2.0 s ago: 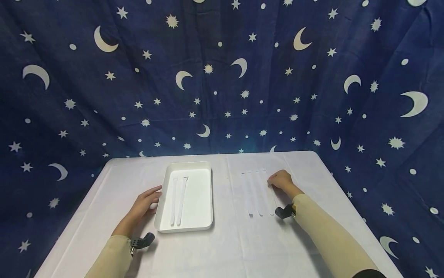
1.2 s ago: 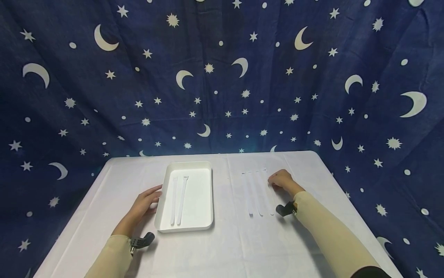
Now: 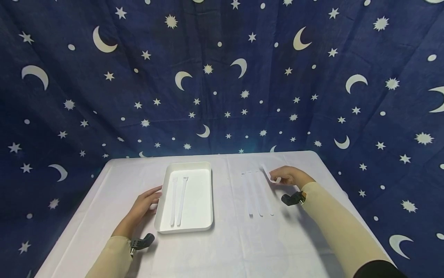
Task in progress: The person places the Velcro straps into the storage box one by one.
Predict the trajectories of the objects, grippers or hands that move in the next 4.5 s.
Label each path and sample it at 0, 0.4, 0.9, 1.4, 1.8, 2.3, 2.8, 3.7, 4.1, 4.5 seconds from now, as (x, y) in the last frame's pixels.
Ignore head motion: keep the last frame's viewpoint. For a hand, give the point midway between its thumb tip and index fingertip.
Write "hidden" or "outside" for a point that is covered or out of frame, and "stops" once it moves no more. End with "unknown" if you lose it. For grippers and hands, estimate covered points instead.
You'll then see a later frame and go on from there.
white Velcro strap: (269, 177) (267, 177) (257, 174) (248, 177) (240, 183) (225, 186) (215, 189) (199, 192) (192, 192) (190, 193)
right hand: (272, 179) (268, 177) (259, 174) (249, 175) (240, 177) (225, 182) (214, 184) (199, 185) (194, 190) (192, 191)

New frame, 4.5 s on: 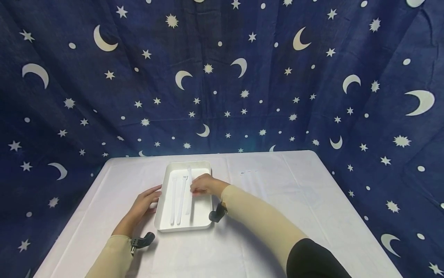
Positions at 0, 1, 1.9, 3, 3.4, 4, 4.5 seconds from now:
right hand: (191, 190) (191, 195) (192, 197) (204, 178) (251, 164) (266, 183) (265, 186)

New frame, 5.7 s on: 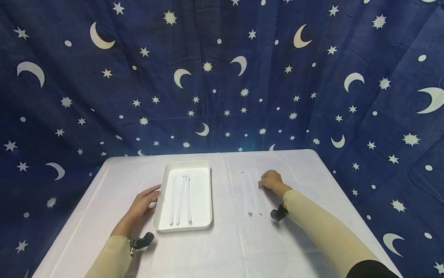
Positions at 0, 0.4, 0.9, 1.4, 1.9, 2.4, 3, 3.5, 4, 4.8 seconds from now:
white Velcro strap: (264, 192) (262, 192) (262, 189) (259, 179) (255, 179) (246, 181) (228, 183) (214, 188) (203, 191) (193, 194)
right hand: (263, 185) (263, 185) (264, 184) (263, 180) (258, 179) (247, 177) (228, 178) (214, 181) (202, 185) (196, 188)

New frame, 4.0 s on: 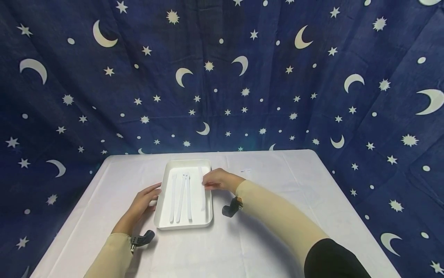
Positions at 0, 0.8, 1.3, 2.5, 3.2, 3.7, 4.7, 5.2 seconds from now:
white Velcro strap: (203, 190) (194, 193) stops
right hand: (203, 184) (196, 187) (196, 190) (196, 189) (234, 167) (256, 177) (255, 186) (255, 185)

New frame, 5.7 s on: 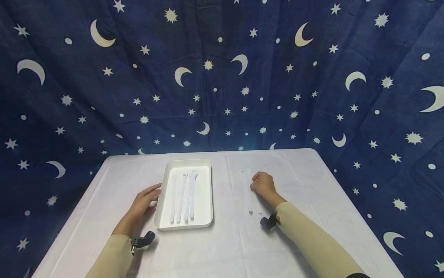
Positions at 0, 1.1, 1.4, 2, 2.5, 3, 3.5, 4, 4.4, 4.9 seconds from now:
white Velcro strap: (255, 192) (253, 186) (252, 183) (235, 183) (221, 186) (208, 190) (200, 191) (199, 192) stops
right hand: (255, 185) (256, 181) (254, 178) (237, 173) (222, 174) (206, 180) (201, 183) stops

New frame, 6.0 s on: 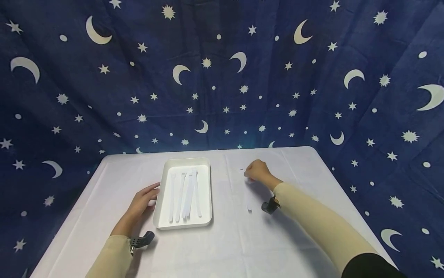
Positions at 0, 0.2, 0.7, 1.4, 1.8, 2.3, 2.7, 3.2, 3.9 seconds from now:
white Velcro strap: (246, 191) (246, 191) (246, 191) (246, 191) (246, 191) (246, 189) (245, 186) (242, 177) (227, 169)
right hand: (248, 175) (248, 181) (247, 185) (247, 185) (246, 183) (247, 182) (247, 182) (244, 175) (229, 169)

